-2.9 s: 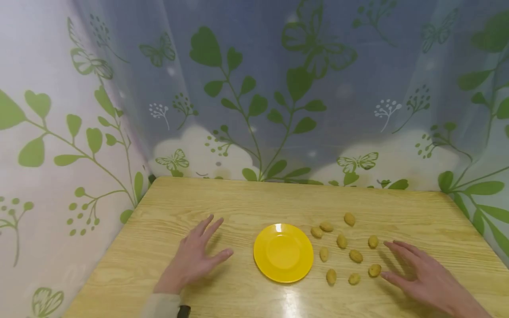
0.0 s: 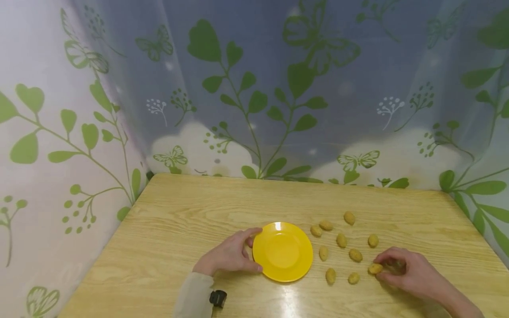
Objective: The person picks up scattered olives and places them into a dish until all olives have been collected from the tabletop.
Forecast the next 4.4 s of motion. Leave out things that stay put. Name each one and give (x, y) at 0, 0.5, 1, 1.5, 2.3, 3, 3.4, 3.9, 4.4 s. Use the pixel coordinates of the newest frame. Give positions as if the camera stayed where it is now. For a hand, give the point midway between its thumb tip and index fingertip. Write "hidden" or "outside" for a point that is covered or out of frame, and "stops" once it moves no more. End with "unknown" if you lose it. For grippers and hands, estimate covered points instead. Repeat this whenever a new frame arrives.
yellow-green olive: (375, 269) (372, 266) (362, 261) (349, 260) (323, 256) (307, 258) (299, 259) (286, 259) (277, 257)
right hand: (370, 263) (367, 261) (358, 257) (344, 256) (320, 253) (306, 255) (296, 256) (287, 255) (278, 252)

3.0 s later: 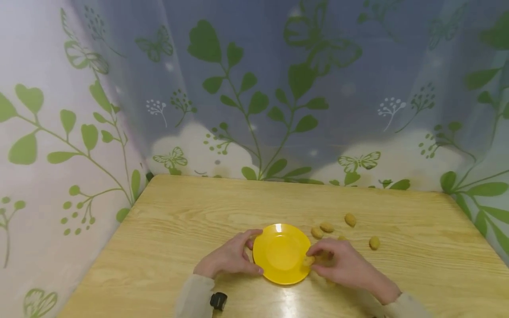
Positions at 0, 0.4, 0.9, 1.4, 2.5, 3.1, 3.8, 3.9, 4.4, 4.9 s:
yellow-green olive: (308, 261) (299, 262) (287, 261) (278, 259) stops
right hand: (307, 257) (297, 258) (287, 257) (278, 254) (275, 257) (287, 249) (308, 245) (310, 246) (315, 247) (314, 249)

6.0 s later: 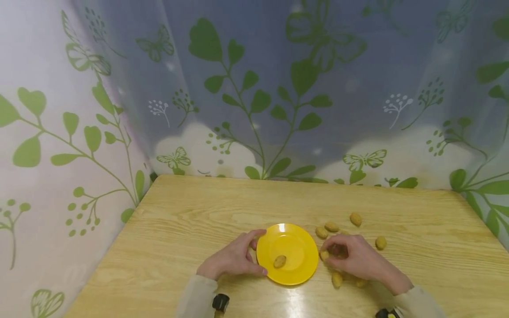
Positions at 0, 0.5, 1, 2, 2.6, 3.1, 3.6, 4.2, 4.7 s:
yellow-green olive: (324, 255) (327, 254) (324, 252) (303, 248) (287, 247) (277, 249) (273, 251) stops
right hand: (319, 251) (323, 250) (321, 247) (301, 244) (285, 242) (275, 244) (271, 246) (271, 244) (278, 240)

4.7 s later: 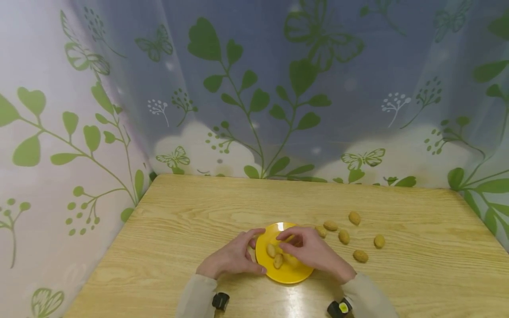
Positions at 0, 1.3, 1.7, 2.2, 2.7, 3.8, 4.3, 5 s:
right hand: (277, 239) (313, 243) (325, 248) (339, 254) (349, 265) (353, 273) (353, 274) (353, 268)

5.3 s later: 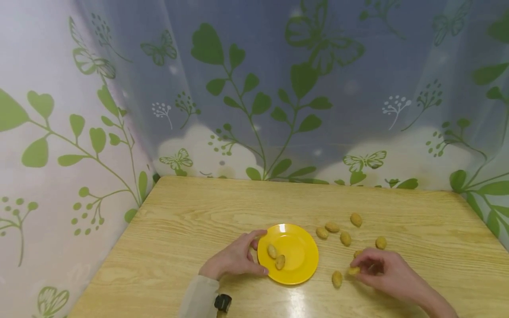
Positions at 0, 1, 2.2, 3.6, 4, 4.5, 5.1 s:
yellow-green olive: (353, 271) (325, 264) (297, 265) (290, 268) stops
right hand: (350, 266) (323, 260) (294, 262) (294, 261) (303, 259) (314, 259) (328, 264)

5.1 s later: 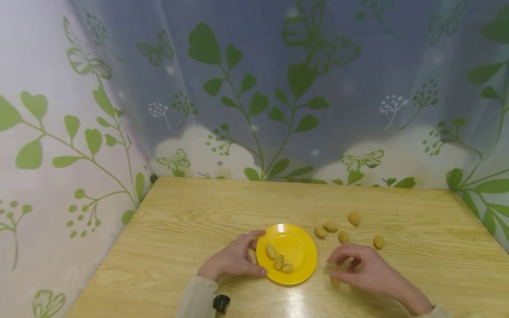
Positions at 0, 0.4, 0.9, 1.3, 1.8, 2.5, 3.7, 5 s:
yellow-green olive: (335, 282) (335, 282) (335, 278) (335, 278) (336, 278) (326, 264) (299, 246) (278, 243)
right hand: (326, 264) (333, 269) (331, 271) (331, 273) (332, 272) (323, 260) (296, 244) (276, 240)

